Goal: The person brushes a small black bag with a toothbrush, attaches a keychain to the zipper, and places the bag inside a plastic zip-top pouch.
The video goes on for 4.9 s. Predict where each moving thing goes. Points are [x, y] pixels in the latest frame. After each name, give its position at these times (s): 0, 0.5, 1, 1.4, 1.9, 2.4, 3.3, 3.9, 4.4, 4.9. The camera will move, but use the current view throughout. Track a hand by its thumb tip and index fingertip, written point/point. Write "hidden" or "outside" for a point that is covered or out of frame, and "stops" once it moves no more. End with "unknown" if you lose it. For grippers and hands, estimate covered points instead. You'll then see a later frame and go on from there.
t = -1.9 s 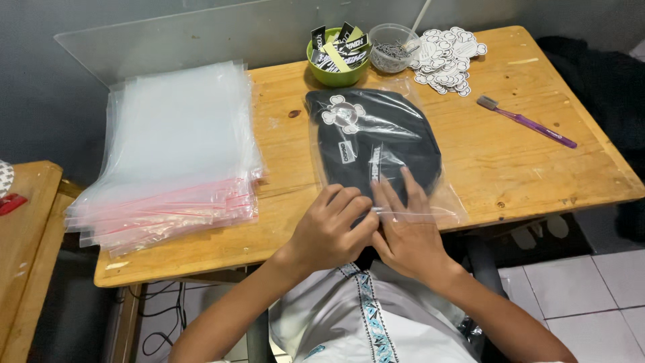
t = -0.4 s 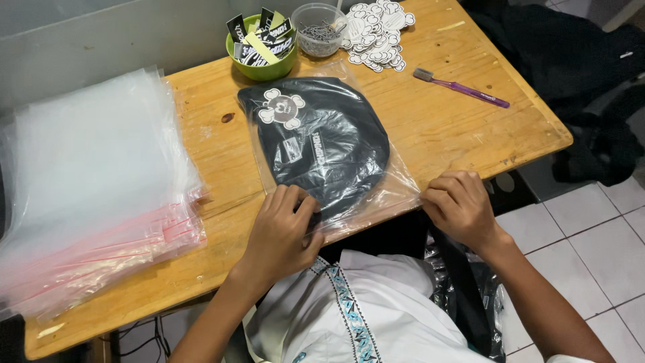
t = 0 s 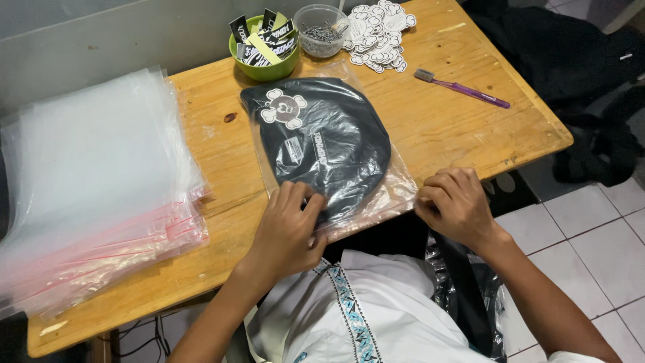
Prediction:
left hand: [321, 232]/[321, 210] [342, 226]/[356, 190] [328, 233]/[356, 196] [327, 233]/[353, 198] [326, 231]/[353, 199] [329, 232]/[353, 197] [330, 231]/[354, 199] [329, 231]/[352, 199] stops
right hand: [415, 187]/[422, 194] [413, 189]/[417, 195] [407, 192]/[413, 198] [402, 194]/[408, 200] [397, 196]/[402, 202] [391, 197]/[396, 203] [380, 200]/[386, 206] [373, 203]/[379, 208] [364, 203]/[370, 206] [367, 206]/[372, 210]

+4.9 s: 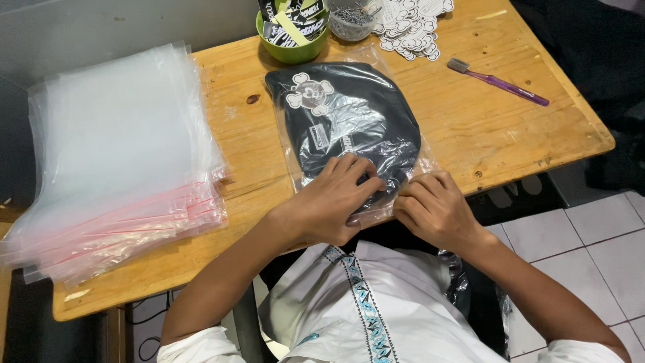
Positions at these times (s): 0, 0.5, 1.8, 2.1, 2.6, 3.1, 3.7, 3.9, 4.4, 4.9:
left hand: [352, 222]/[374, 193] [354, 221]/[377, 192] [348, 222]/[377, 190] [359, 221]/[380, 189] [345, 223]/[381, 186] [342, 223]/[367, 183] [339, 230]/[364, 184] [341, 225]/[362, 185] [328, 234]/[360, 185] [329, 236]/[360, 186]
right hand: [393, 198]/[398, 203] [382, 200]/[388, 204] [374, 204]/[382, 211] [374, 203]/[380, 210] [368, 205]/[376, 210] [364, 206]/[370, 209] [361, 208]/[368, 213] [357, 208]/[363, 213] stops

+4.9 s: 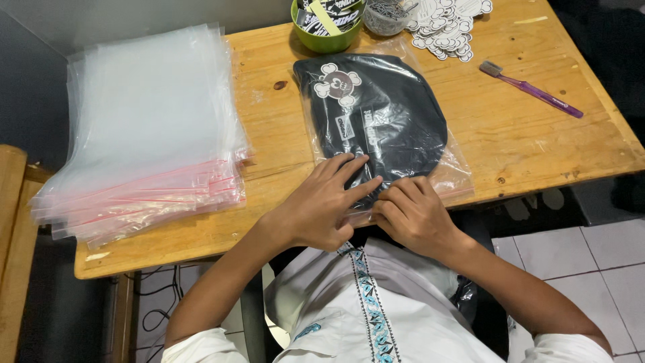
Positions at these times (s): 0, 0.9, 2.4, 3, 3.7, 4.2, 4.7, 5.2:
black bag with skull keychain in clear zip pouch: [377, 129] [376, 129] [375, 130] [376, 129] [350, 144] [404, 128] [411, 143] [381, 149]
left hand: [344, 227]/[380, 180] [341, 231]/[379, 180] [343, 234]/[380, 179] [341, 233]/[381, 177] [367, 204]/[379, 168] [415, 190]/[418, 152] [419, 191]/[435, 157] [342, 173]/[343, 154]
right hand: [372, 203]/[378, 208] [363, 208]/[372, 209] [346, 209]/[354, 210] [345, 215]/[347, 214] [366, 76]/[366, 54] [454, 78]/[481, 66] [486, 76]/[449, 86] [409, 135]/[382, 111]

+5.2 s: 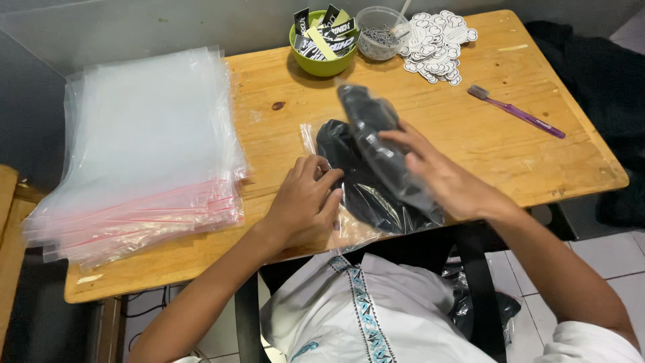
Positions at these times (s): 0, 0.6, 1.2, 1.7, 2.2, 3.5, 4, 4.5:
black bag with skull keychain in clear zip pouch: [378, 171] [359, 173] [353, 171] [354, 171] [354, 172] [358, 176] [361, 178] [362, 180]
left hand: [339, 194]/[340, 175] [363, 150]/[380, 118] [355, 157]/[371, 125] [355, 160]/[369, 129] [382, 143]/[397, 120] [365, 146]/[383, 128] [360, 218]/[360, 195] [356, 217]/[358, 195]
right hand: [406, 161]/[378, 135] [362, 206]/[359, 164] [347, 212]/[366, 152] [345, 213]/[365, 158] [347, 215]/[364, 161] [354, 229]/[335, 201] [352, 141]/[354, 136] [295, 124]/[303, 124]

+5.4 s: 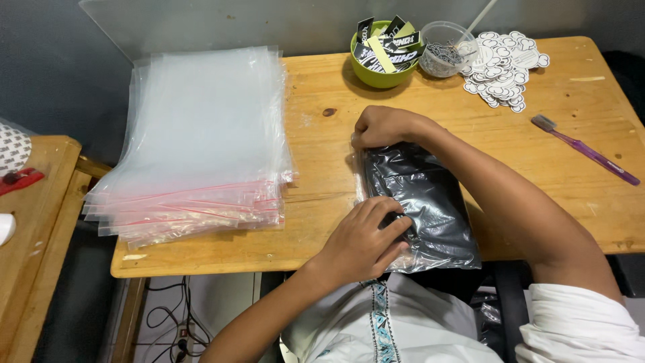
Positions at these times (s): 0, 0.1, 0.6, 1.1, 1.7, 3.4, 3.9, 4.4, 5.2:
black bag with skull keychain in clear zip pouch: [415, 205] [417, 204] [416, 205] [441, 203] outside outside outside outside hidden
black waist bag with white label and buckle strap: hidden hidden hidden hidden hidden outside outside outside [418, 149]
left hand: [405, 241]/[412, 219] [407, 240]/[412, 219] [404, 240]/[411, 219] [390, 215]/[364, 184] [577, 238]/[555, 206] outside outside [554, 83]/[644, 171] [337, 156]/[343, 142]
right hand: [354, 145]/[359, 146] [355, 145]/[359, 146] [360, 138]/[364, 139] [477, 198]/[470, 173] outside outside unknown

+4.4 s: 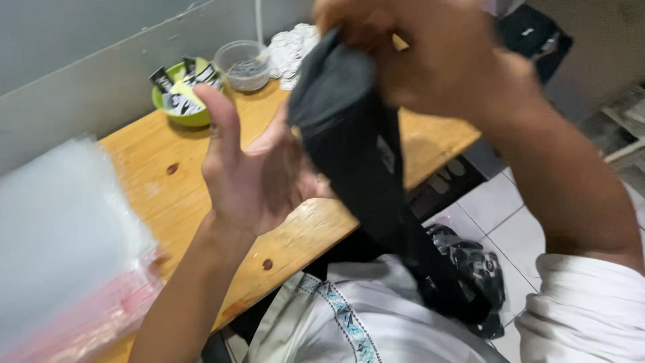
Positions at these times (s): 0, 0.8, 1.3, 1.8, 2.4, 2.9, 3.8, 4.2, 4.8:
black waist bag with white label and buckle strap: [348, 136] [248, 167] [224, 169] [221, 173] [215, 170] [212, 170] [209, 175] stops
left hand: [203, 100]/[327, 128] [177, 212]/[177, 196] [321, 223]/[297, 191] [300, 202]/[278, 165] [275, 178]/[284, 180] [274, 183]/[279, 183] [271, 192]/[283, 189] [268, 200]/[273, 193] [276, 187]/[284, 193]
right hand: [279, 61]/[275, 73] [348, 209]/[364, 189] [319, 152]/[318, 142] [295, 197]/[268, 192] [294, 139]/[271, 128] [285, 165]/[272, 139] [279, 164]/[272, 134] [289, 161]/[275, 154] [283, 150]/[277, 132]

